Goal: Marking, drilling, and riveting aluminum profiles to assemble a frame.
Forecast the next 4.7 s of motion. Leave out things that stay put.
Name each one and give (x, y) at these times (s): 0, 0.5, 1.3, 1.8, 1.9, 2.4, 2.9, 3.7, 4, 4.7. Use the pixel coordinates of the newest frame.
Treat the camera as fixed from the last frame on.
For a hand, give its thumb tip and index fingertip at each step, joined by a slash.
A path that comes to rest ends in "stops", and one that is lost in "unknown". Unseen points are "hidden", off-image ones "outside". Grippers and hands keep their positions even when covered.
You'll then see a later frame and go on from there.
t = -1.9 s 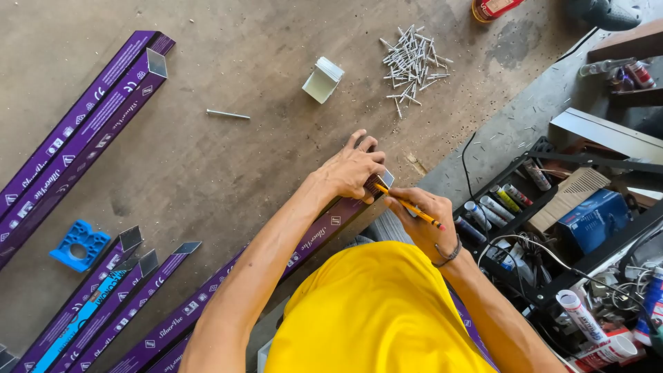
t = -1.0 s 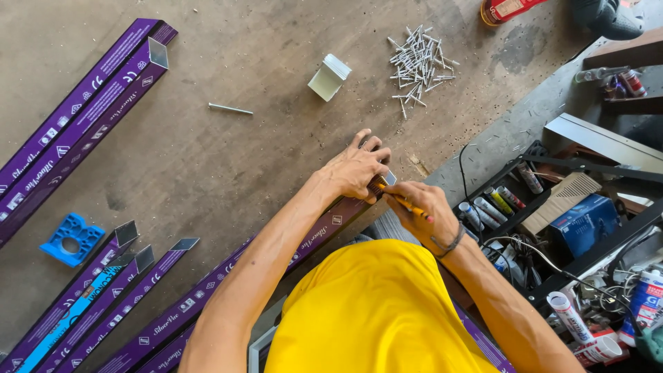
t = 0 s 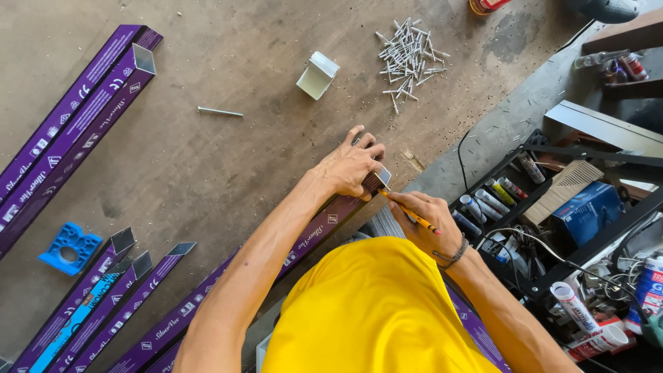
yellow pencil: (412, 214) (411, 214) (401, 202) (413, 110) (381, 76) (336, 47) (399, 108) (389, 160) (401, 152) (390, 157)
long purple aluminum profile: (301, 245) (300, 245) (300, 247) (311, 247) (268, 270) stops
small aluminum angle bracket: hidden hidden hidden hidden hidden (318, 75) (368, 121) (366, 157) stops
left hand: (368, 199)/(370, 176) (369, 198)/(370, 176) (370, 199)/(371, 176) (369, 201)/(391, 163) (387, 198)/(394, 139) (335, 82)/(308, 54) (388, 135)/(373, 100) (351, 175)/(363, 155) (352, 177)/(368, 161) (348, 175)/(362, 161)
right hand: (392, 205)/(388, 198) (390, 205)/(385, 197) (379, 194)/(374, 187) (392, 114)/(381, 97) (356, 95)/(351, 77) (329, 85)/(312, 49) (378, 122)/(384, 121) (372, 175)/(370, 166) (381, 161)/(374, 156) (374, 169)/(372, 163)

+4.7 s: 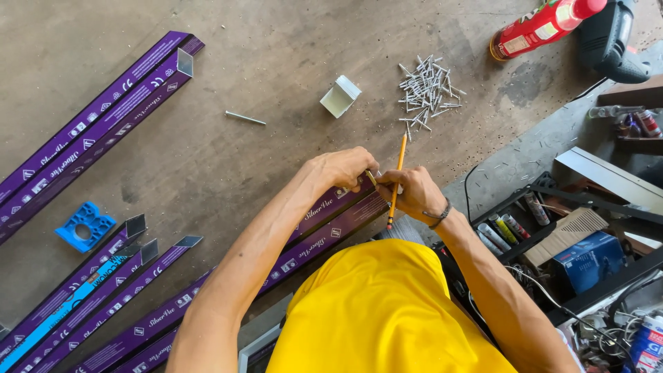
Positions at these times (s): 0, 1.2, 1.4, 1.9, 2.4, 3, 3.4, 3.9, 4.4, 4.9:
yellow pencil: (397, 180) (398, 198) (394, 196) (390, 192) (385, 192) (382, 189) (394, 185) (393, 195) (387, 188) (385, 189)
right hand: (380, 189)/(379, 184) (383, 198)/(378, 189) (380, 197)/(375, 185) (377, 194)/(371, 185) (373, 194)/(363, 185) (371, 193)/(363, 185) (378, 187)/(370, 182) (380, 196)/(373, 188) (373, 189)/(368, 182) (370, 190)/(364, 185)

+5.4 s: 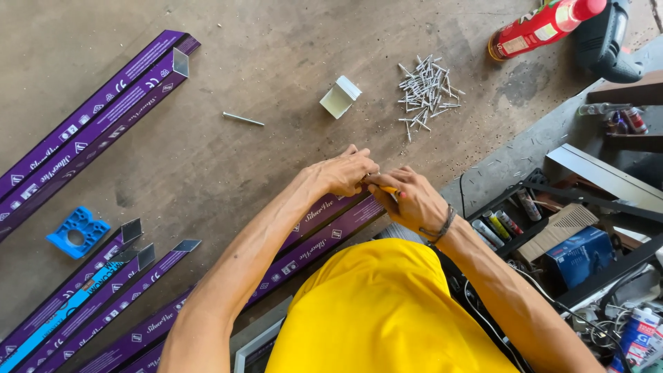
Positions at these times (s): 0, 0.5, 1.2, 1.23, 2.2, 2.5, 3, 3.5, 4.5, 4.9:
yellow pencil: (387, 189) (387, 190) (390, 191) (394, 192) (398, 209) (394, 210) (430, 187) (388, 129) stops
dark teal electric drill: (603, 41) (603, 41) (603, 41) (603, 41) (603, 41) (603, 41) (603, 41) (603, 41) (622, 25) outside
long purple aluminum profile: (176, 308) (174, 307) (173, 309) (173, 310) (174, 309) (173, 309) (177, 309) (197, 291) (245, 255) (245, 255)
small aluminum angle bracket: (388, 199) (388, 199) (388, 199) (388, 199) (388, 199) (388, 199) (388, 199) (388, 199) (422, 155) (416, 211)
small aluminum angle bracket: (374, 174) (373, 173) (373, 176) (372, 176) (376, 183) (377, 182) (377, 180) (359, 162) stops
left hand: (358, 191)/(364, 181) (360, 192)/(365, 181) (358, 192)/(364, 183) (359, 193)/(365, 183) (359, 193)/(367, 184) (357, 193)/(366, 185) (362, 193)/(370, 184) (354, 162)/(356, 162) (407, 154)/(402, 162) (410, 215)/(396, 210)
right hand: (373, 190)/(365, 183) (374, 192)/(362, 185) (375, 192)/(365, 185) (377, 193)/(368, 187) (381, 206)/(372, 200) (381, 209)/(370, 202) (407, 188)/(405, 184) (416, 153)/(420, 138) (572, 69)/outside outside

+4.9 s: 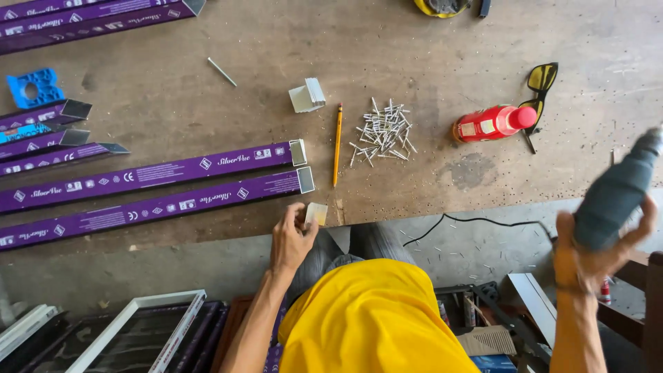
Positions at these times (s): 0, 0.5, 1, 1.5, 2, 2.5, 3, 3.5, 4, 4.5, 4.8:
dark teal electric drill: (615, 197) (402, 287) (337, 268) (332, 265) (325, 260) (314, 242) (313, 236) (316, 229) (322, 228) (319, 242) (319, 243)
small aluminum angle bracket: (316, 214) (311, 209) (307, 209) (308, 207) (306, 206) (304, 203) (300, 200) stops
left hand: (315, 221)/(306, 209) (311, 222)/(308, 218) (320, 223)/(313, 216) (320, 222)/(318, 213) (317, 220)/(317, 212) (309, 217)/(309, 213) (304, 214)/(309, 212) stops
right hand: (564, 208)/(645, 198) (400, 327)/(416, 263) (344, 310)/(359, 252) (337, 308)/(352, 250) (331, 303)/(347, 244) (324, 276)/(334, 221) (327, 275)/(335, 218) (329, 265)/(336, 215) (334, 265)/(340, 215) (329, 280)/(338, 223) (333, 283)/(335, 223)

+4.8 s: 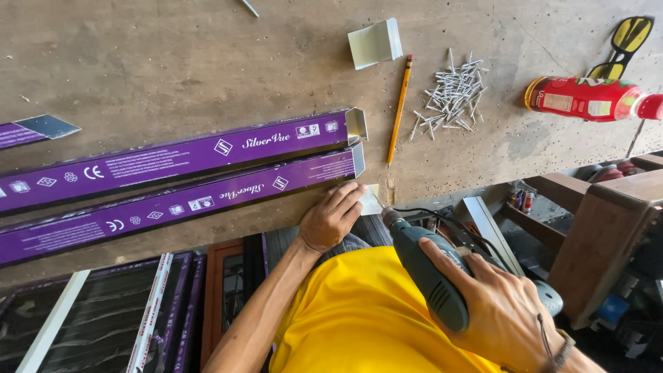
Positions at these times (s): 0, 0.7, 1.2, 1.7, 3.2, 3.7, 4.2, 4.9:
right hand: (437, 307)/(424, 233) (442, 310)/(417, 236) (441, 299)/(415, 238) (439, 312)/(439, 242) (428, 305)/(417, 238) (428, 305)/(417, 233) (423, 302)/(411, 230) (432, 302)/(414, 232)

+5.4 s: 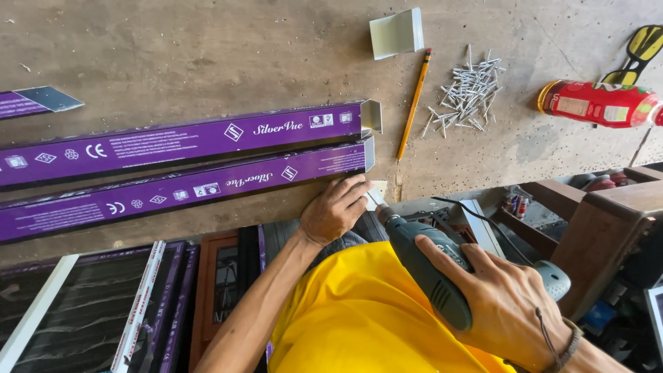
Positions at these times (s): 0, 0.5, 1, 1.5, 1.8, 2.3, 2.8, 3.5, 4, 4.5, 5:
dark teal electric drill: (433, 269) (429, 269) (430, 270) (431, 268) (429, 260) (608, 326) (654, 153) (661, 135) stops
long purple aluminum profile: (181, 194) (181, 194) (181, 194) (181, 194) (181, 194) (181, 194) (181, 194) (181, 194) (142, 211) (145, 206) (114, 207)
small aluminum angle bracket: (377, 193) (377, 192) (378, 194) (377, 192) (376, 192) (382, 200) (397, 194) (447, 179) (425, 159) (378, 169) (369, 171)
left hand: (367, 201)/(366, 199) (366, 201)/(367, 199) (367, 202)/(369, 199) (366, 202)/(367, 199) (365, 202)/(368, 199) (374, 208)/(371, 207) (398, 205)/(389, 215) (460, 193)/(437, 196) (382, 182)/(393, 175) (339, 182)/(365, 147) (337, 178)/(370, 158)
right hand: (442, 304)/(420, 235) (446, 308)/(414, 237) (444, 300)/(410, 240) (449, 305)/(406, 243) (430, 293)/(403, 238) (585, 358)/(566, 274) (616, 160)/outside (621, 167)/(644, 160) (418, 182)/(442, 140) (379, 194)/(384, 152) (383, 194)/(378, 172)

